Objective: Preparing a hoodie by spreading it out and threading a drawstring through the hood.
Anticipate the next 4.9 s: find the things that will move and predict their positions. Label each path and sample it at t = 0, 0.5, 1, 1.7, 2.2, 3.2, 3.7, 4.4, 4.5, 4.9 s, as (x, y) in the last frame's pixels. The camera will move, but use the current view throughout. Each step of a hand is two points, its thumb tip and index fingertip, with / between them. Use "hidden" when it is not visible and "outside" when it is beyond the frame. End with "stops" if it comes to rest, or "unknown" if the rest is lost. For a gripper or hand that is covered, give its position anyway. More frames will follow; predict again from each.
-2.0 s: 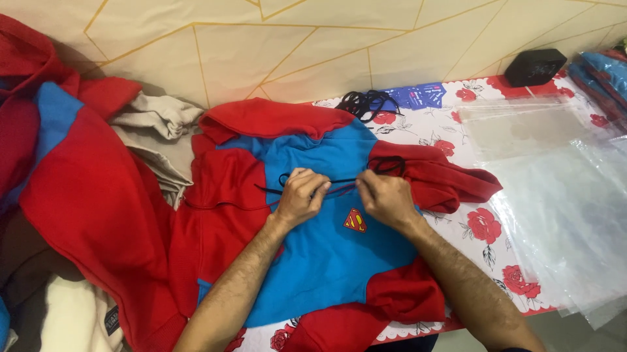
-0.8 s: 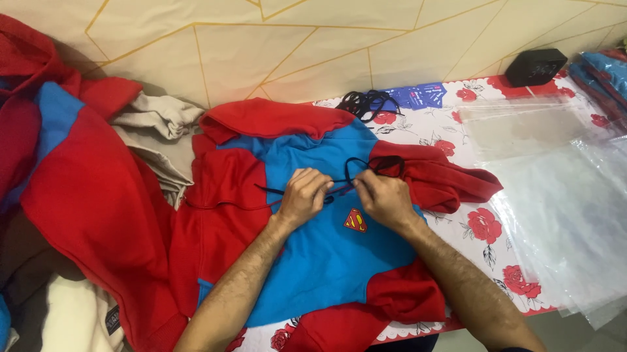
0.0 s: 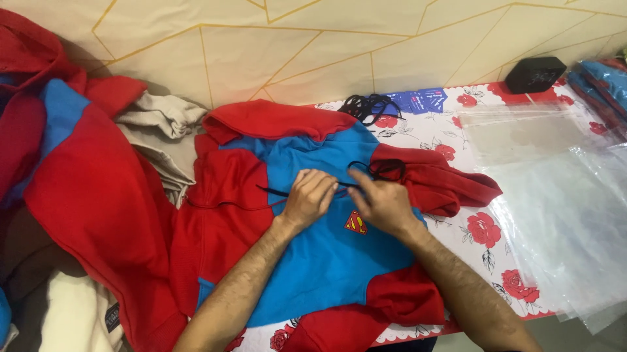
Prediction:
black drawstring: (349, 182) (344, 180) (348, 173) (348, 174) (348, 167) (347, 176) (317, 175) (367, 183) (367, 184) (339, 170)
left hand: (337, 182)/(337, 183) (319, 173)/(320, 174) (326, 176)/(326, 178) (322, 175)/(322, 178) (308, 164)/(309, 169) (283, 161)/(268, 140) (380, 172)/(383, 160) (376, 167)/(371, 170) (377, 167)/(371, 172) (287, 104)/(288, 107)
right hand: (352, 191)/(350, 174) (356, 190)/(355, 191) (367, 177)/(370, 155) (366, 181)/(367, 182) (378, 171)/(377, 172) (399, 168)/(393, 150) (405, 171)/(391, 151) (395, 173)/(387, 160) (393, 174)/(385, 163) (395, 180)/(390, 170)

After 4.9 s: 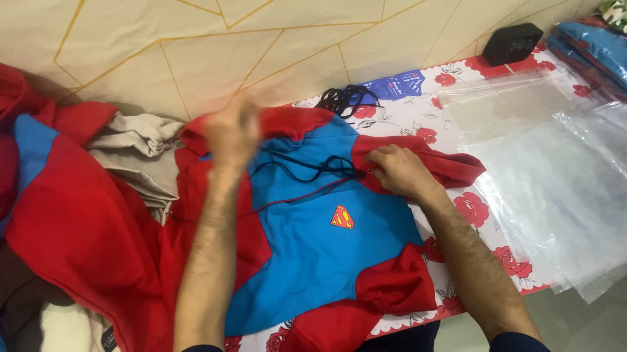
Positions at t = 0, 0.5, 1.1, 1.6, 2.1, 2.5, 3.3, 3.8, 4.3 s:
black drawstring: (312, 168) (313, 174) (299, 180) stops
left hand: (250, 109)/(251, 112) (299, 139)/(304, 141) (358, 178)/(356, 181) (357, 181)/(357, 185) (355, 181)/(354, 189) (354, 180)/(354, 188) (348, 188)/(352, 171) (350, 177)/(352, 168) (352, 178)/(354, 182)
right hand: (373, 170)/(368, 162) (369, 175)/(368, 172) (365, 176)/(361, 177) (364, 181)/(360, 181) (367, 179)/(362, 183) (358, 185)/(354, 187) (365, 172)/(364, 178) (365, 176)/(363, 180) (362, 180)/(360, 182)

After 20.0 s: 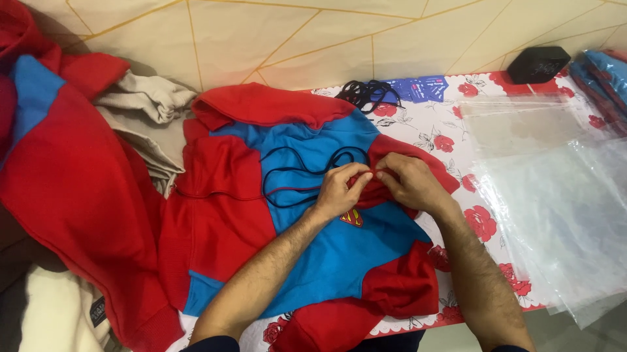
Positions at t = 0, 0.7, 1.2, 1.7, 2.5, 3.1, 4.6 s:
right hand: (378, 173)/(374, 173) (379, 177)/(377, 174) (376, 175)/(374, 175) (389, 171)/(388, 170) (379, 176)/(379, 173) stops

